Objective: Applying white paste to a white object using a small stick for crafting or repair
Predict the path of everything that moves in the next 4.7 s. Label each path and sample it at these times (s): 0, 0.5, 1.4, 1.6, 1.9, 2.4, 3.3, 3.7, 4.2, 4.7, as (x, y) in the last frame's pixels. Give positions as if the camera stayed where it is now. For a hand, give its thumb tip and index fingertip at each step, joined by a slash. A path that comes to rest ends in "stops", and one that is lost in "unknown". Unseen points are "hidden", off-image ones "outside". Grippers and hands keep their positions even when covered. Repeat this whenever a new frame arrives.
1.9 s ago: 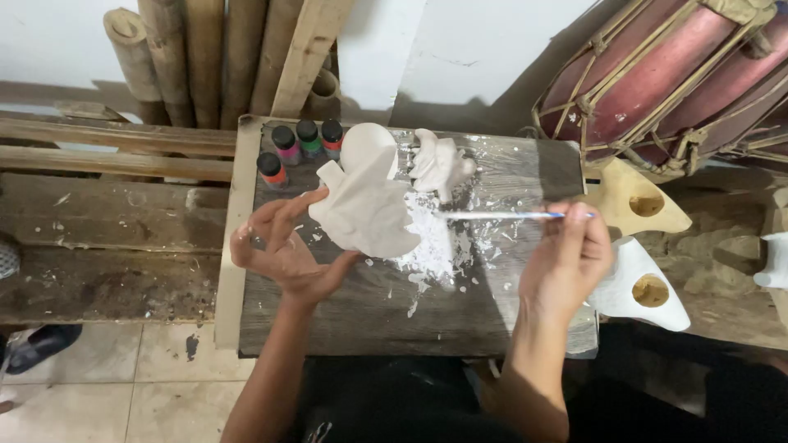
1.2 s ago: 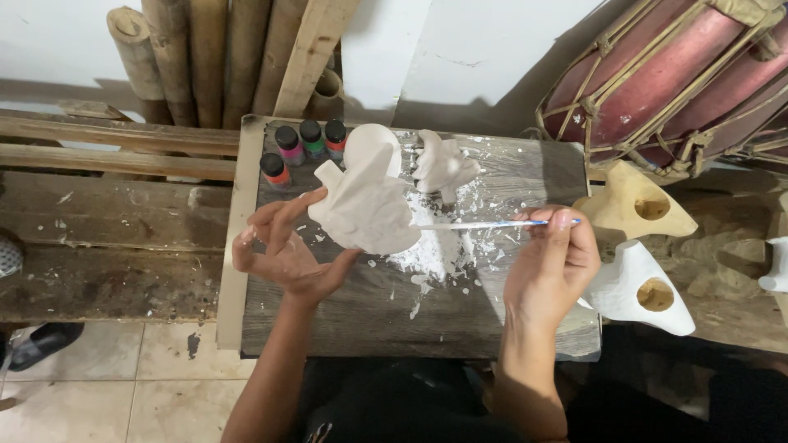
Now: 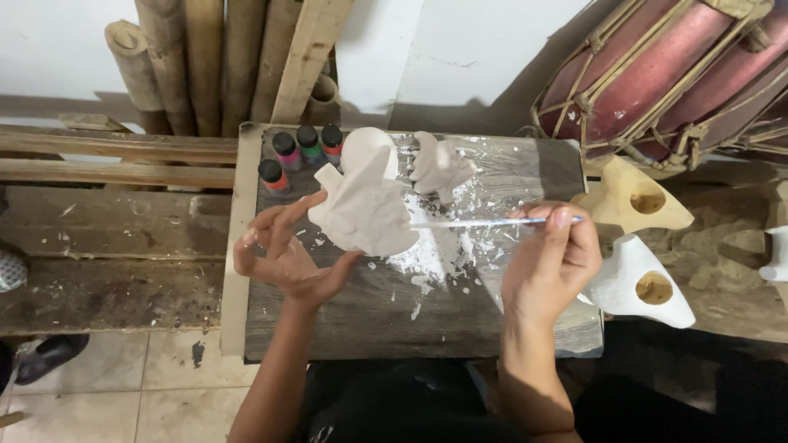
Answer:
thin paintbrush with blue-white handle: (495, 223) (485, 229) (508, 224) (509, 215) (508, 219) (522, 229) (528, 232) (580, 224) (625, 263) (639, 275)
white carved ornament with peg: (366, 209) (376, 207) (384, 207) (385, 207) (387, 214) (400, 213) (404, 214) (422, 216) (498, 250) (508, 216)
left hand: (369, 250)/(248, 229) (377, 242)/(265, 224) (386, 246)/(278, 226) (383, 248)/(278, 228) (386, 251)/(280, 234) (396, 253)/(295, 235) (403, 254)/(303, 240) (419, 251)/(328, 239) (494, 284)/(475, 270) (497, 241)/(492, 198)
right hand: (565, 212)/(542, 220) (548, 220)/(525, 229) (573, 230)/(540, 231) (579, 223)/(550, 224) (579, 229)/(548, 228) (590, 242)/(558, 240) (597, 248)/(563, 244) (668, 241)/(634, 235) (678, 263)/(658, 258) (697, 269)/(676, 268)

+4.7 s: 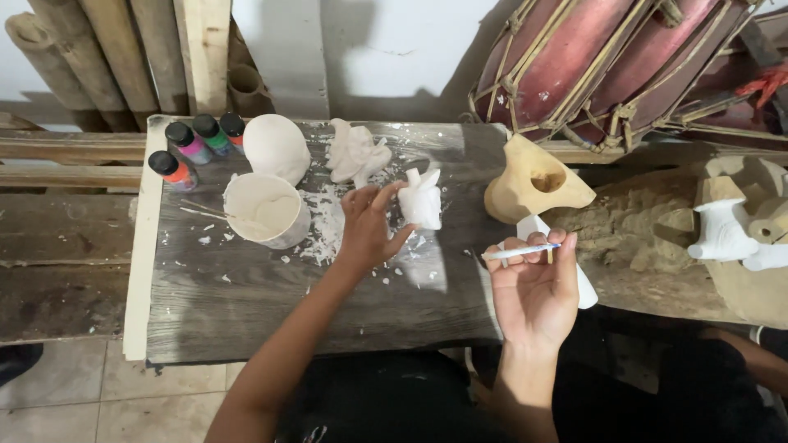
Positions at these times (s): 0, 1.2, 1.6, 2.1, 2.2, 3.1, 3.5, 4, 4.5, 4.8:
thin paintbrush with blue-white handle: (522, 251) (532, 256) (531, 259) (480, 251) (472, 247) (436, 211) (439, 206) (421, 206) (416, 216) (409, 218)
white carved ornament with peg: (421, 201) (420, 184) stops
off-white carved ornament with pointed tip: (357, 153) (357, 153) (357, 153) (357, 153) (357, 153) (358, 152) (359, 171) (361, 214) (349, 225) (343, 225)
left hand: (411, 227)/(398, 181) (417, 208)/(404, 158) (418, 209)/(398, 162) (386, 212)/(342, 184) (385, 207)/(342, 180) (369, 184)/(326, 155) (368, 206)/(326, 173) (362, 253)/(334, 225) (348, 261)/(319, 233) (346, 263)/(314, 232)
right hand: (574, 241)/(554, 241) (585, 244)/(566, 244) (583, 249)/(564, 248) (526, 241)/(512, 243) (519, 238)/(504, 240) (476, 209)/(465, 210) (478, 200)/(467, 203) (459, 198)/(449, 202) (461, 205)/(444, 212) (450, 209)/(435, 218)

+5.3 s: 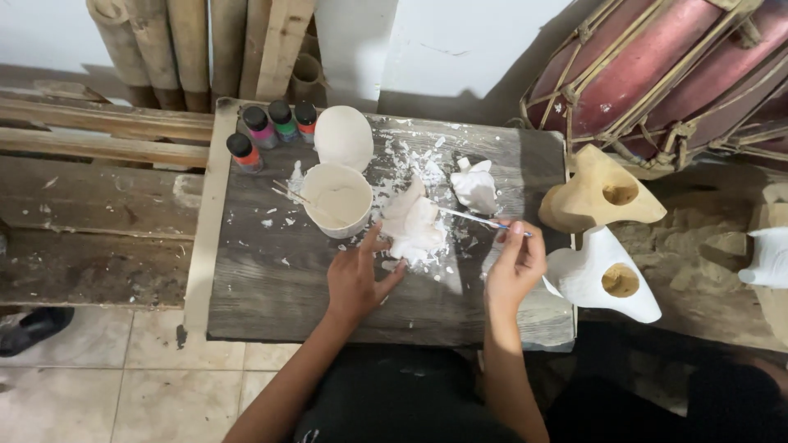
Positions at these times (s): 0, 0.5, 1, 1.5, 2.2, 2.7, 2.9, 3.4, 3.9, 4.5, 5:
thin paintbrush with blue-white handle: (478, 220) (415, 208) (358, 195) (366, 214) (394, 215) (465, 221) (465, 223) (453, 221) (446, 225) stops
white paper cup of paste: (336, 199) (336, 199) (347, 212) (348, 209) (358, 210) (356, 199) (358, 201) (353, 199) stops
left hand: (400, 262)/(378, 224) (352, 262)/(303, 246) (351, 240)/(319, 181) (357, 228)/(314, 200) (361, 227)/(317, 193) (370, 226)/(308, 175) (369, 233)/(332, 180) (368, 230)/(313, 184) (367, 262)/(300, 228) (398, 262)/(390, 243) (403, 258)/(402, 250)
right hand: (520, 223)/(503, 226) (452, 200)/(437, 208) (368, 198)/(363, 195) (372, 219)/(366, 213) (435, 219)/(417, 221) (526, 228)/(504, 230) (520, 228)/(503, 229) (499, 220)/(483, 224) (496, 222)/(480, 226) (488, 220)/(472, 229) (480, 222)/(466, 229)

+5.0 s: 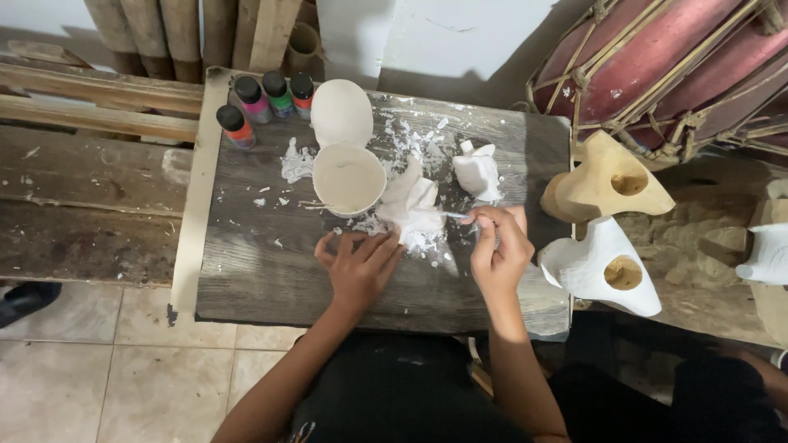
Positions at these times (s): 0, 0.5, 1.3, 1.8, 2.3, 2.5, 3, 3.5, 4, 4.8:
thin paintbrush with blue-white handle: (448, 214) (453, 209) (451, 203) (467, 195) (472, 198) (463, 180) (429, 177) (398, 174) (463, 212) (451, 225)
left hand: (401, 244)/(400, 237) (401, 244)/(401, 231) (399, 242)/(392, 224) (395, 244)/(390, 226) (397, 236)/(390, 220) (393, 240)/(387, 223) stops
right hand: (485, 210)/(469, 217) (490, 207)/(475, 212) (485, 198)/(472, 206) (507, 193)/(492, 198) (519, 197)/(501, 202) (531, 183)/(507, 186) (349, 176)/(352, 177) (443, 157)/(431, 153) (515, 207)/(496, 212) (500, 221)/(486, 226)

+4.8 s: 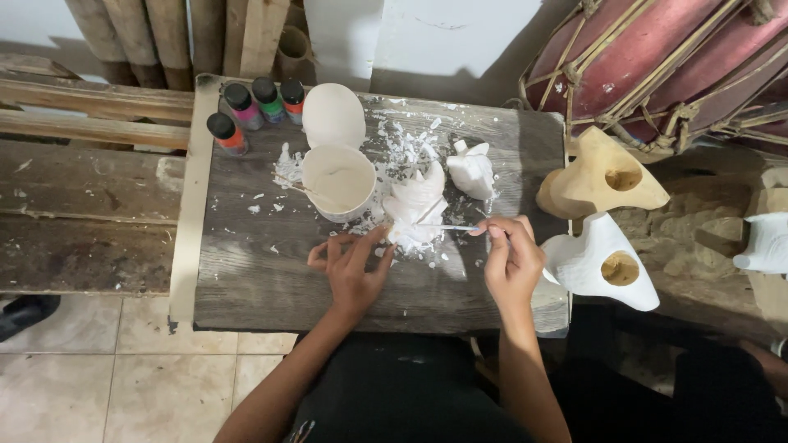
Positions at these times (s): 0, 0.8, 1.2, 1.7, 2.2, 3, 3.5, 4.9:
thin paintbrush with blue-white handle: (446, 226) (445, 221) (437, 229) (431, 242) (434, 237) (448, 214) (446, 227) (478, 211)
right hand: (494, 222)/(480, 227) (480, 222)/(468, 225) (474, 229)/(459, 234) (467, 240)/(453, 245) (469, 236)/(454, 242) (492, 213)/(476, 217) (483, 231)/(469, 235) (527, 210)/(507, 214)

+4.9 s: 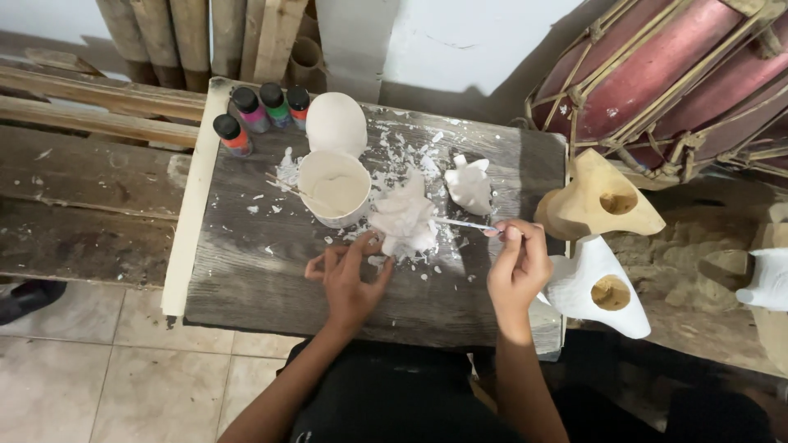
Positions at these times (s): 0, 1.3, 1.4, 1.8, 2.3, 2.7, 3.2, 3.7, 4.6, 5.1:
thin paintbrush with blue-white handle: (468, 225) (363, 197) (351, 193) (350, 210) (400, 206) (457, 226) (450, 220) (444, 223) (444, 211) (442, 214)
white paper cup of paste: (334, 187) (346, 206) (346, 205) (344, 197) (357, 198) (350, 193) (336, 190) stops
left hand: (389, 261)/(373, 234) (346, 226)/(317, 174) (344, 218)/(315, 170) (349, 209)/(316, 159) (342, 208)/(315, 150) (354, 220)/(304, 155) (353, 224)/(294, 160) (358, 230)/(293, 177) (369, 247)/(291, 201) (368, 257)/(297, 220)
right hand: (516, 227)/(496, 230) (379, 201)/(372, 200) (362, 200)/(357, 196) (360, 209)/(356, 200) (453, 213)/(435, 218) (523, 234)/(497, 234) (501, 223)/(483, 225) (491, 224)/(475, 227) (491, 208)/(474, 213) (491, 212)/(475, 217)

